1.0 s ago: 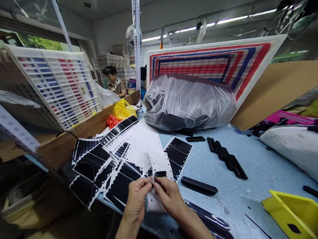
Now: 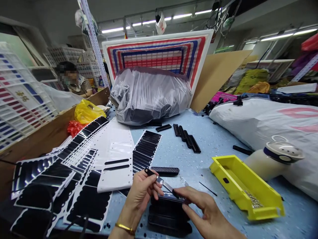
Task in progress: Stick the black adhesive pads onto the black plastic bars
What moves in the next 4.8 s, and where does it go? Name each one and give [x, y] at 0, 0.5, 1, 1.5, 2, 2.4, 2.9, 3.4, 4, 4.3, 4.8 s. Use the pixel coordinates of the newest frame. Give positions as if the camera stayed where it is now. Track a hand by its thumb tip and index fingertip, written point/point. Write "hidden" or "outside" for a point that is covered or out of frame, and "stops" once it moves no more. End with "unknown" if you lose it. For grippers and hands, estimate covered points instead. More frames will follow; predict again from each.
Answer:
black adhesive pad: [163, 183] [165, 173] [164, 178] stops
black plastic bar: [165, 171] [165, 171] [164, 180] stops
left hand: [158, 173]/[157, 175] [161, 173]/[159, 170] [153, 182]/[156, 179] [153, 182]/[155, 175] [153, 181]/[155, 177] [153, 181]/[155, 176] [154, 181]/[155, 176] [153, 180]/[155, 176] [154, 181]/[155, 176] [154, 174]/[155, 176] [155, 175]/[154, 178]
right hand: [185, 200]/[175, 189] [174, 175]/[170, 177] [174, 180]/[171, 180] [174, 183]/[171, 183] [174, 183]/[171, 185] [173, 183]/[171, 185] [173, 182]/[172, 187] [173, 183]/[172, 186] stops

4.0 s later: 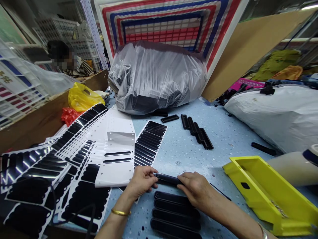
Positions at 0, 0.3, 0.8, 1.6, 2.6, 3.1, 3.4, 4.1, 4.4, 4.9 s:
black adhesive pad: [167, 178] [167, 178] [168, 178] [169, 179] [170, 180] [170, 180] [170, 180] [171, 181] [173, 182] [173, 183]
black plastic bar: [167, 181] [167, 181] [168, 181] [169, 182] [169, 183] [170, 182] [170, 183] [171, 184] stops
right hand: [180, 183]/[179, 188] [180, 183]/[179, 188] [180, 185]/[178, 187] [180, 186]/[174, 180] [179, 187]/[174, 180] [180, 187]/[175, 183] [181, 185]/[175, 182] [183, 182]/[176, 181] [200, 169]/[191, 165] [218, 191]/[211, 188]

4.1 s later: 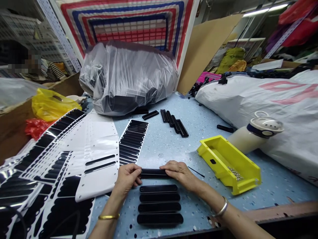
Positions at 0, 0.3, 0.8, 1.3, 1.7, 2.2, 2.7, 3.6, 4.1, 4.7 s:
black adhesive pad: [154, 173] [155, 173] [155, 174] [165, 172] [164, 171] [163, 173] [158, 173] [162, 174] [157, 179] [152, 177]
black plastic bar: [154, 175] [155, 175] [155, 176] [164, 174] [163, 173] [163, 175] [158, 175] [162, 176] [158, 180] [152, 178]
left hand: [144, 169]/[142, 171] [143, 169]/[142, 171] [142, 169]/[142, 165] [162, 175]/[161, 174] [159, 175]/[160, 175] [160, 178]/[161, 175] [154, 176]/[153, 176] [159, 176]/[156, 175] [152, 172]/[146, 176] [138, 168]/[138, 180]
right hand: [165, 171]/[159, 171] [176, 156]/[169, 154] [194, 171]/[189, 170] [165, 173]/[168, 171] [164, 165]/[172, 173] [175, 166]/[175, 170] [159, 166]/[168, 175] [168, 162]/[169, 172] [164, 173]/[164, 179] [161, 169]/[170, 179]

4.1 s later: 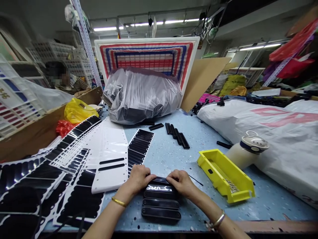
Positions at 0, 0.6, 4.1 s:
bunch of padded black bars: [161, 203] [161, 203] outside
left hand: [155, 175]/[150, 179] [143, 169]/[143, 180] outside
right hand: [166, 177]/[166, 184] [164, 173]/[171, 184] outside

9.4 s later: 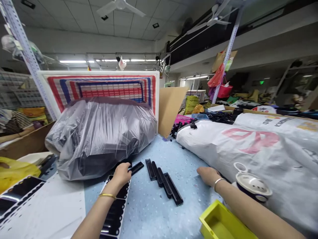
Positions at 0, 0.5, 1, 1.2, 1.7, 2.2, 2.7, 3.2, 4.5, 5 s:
black plastic bar: [136, 168] [145, 168] [136, 207] outside outside outside outside outside outside outside
black plastic bar: [124, 164] [133, 168] [135, 230] outside outside outside outside outside outside outside
black plastic bar: [150, 169] [150, 169] [150, 169] [150, 169] [139, 196] outside outside outside outside outside
left hand: [130, 172]/[131, 168] [145, 169]/[142, 168] [152, 229]/[153, 223] outside outside outside outside outside outside outside

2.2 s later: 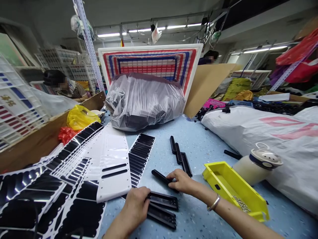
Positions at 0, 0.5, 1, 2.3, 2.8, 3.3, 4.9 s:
black plastic bar: [163, 200] [161, 200] [161, 193] [166, 185] [161, 195] stops
black plastic bar: [163, 179] [166, 177] [167, 177] [169, 179] [159, 188] stops
black plastic bar: [178, 153] [178, 153] [178, 153] [178, 153] [178, 153] [178, 153] [183, 161]
left hand: [146, 203]/[152, 200] [142, 198]/[149, 194] [140, 198]/[150, 191] [151, 179]/[158, 173] [146, 203]/[144, 192] [142, 220]/[147, 211] unknown
right hand: [172, 187]/[166, 182] [172, 177]/[171, 177] [175, 204]/[171, 201] [179, 198]/[177, 187] [177, 209]/[178, 207] [181, 219]/[180, 216] [189, 169]/[188, 172]

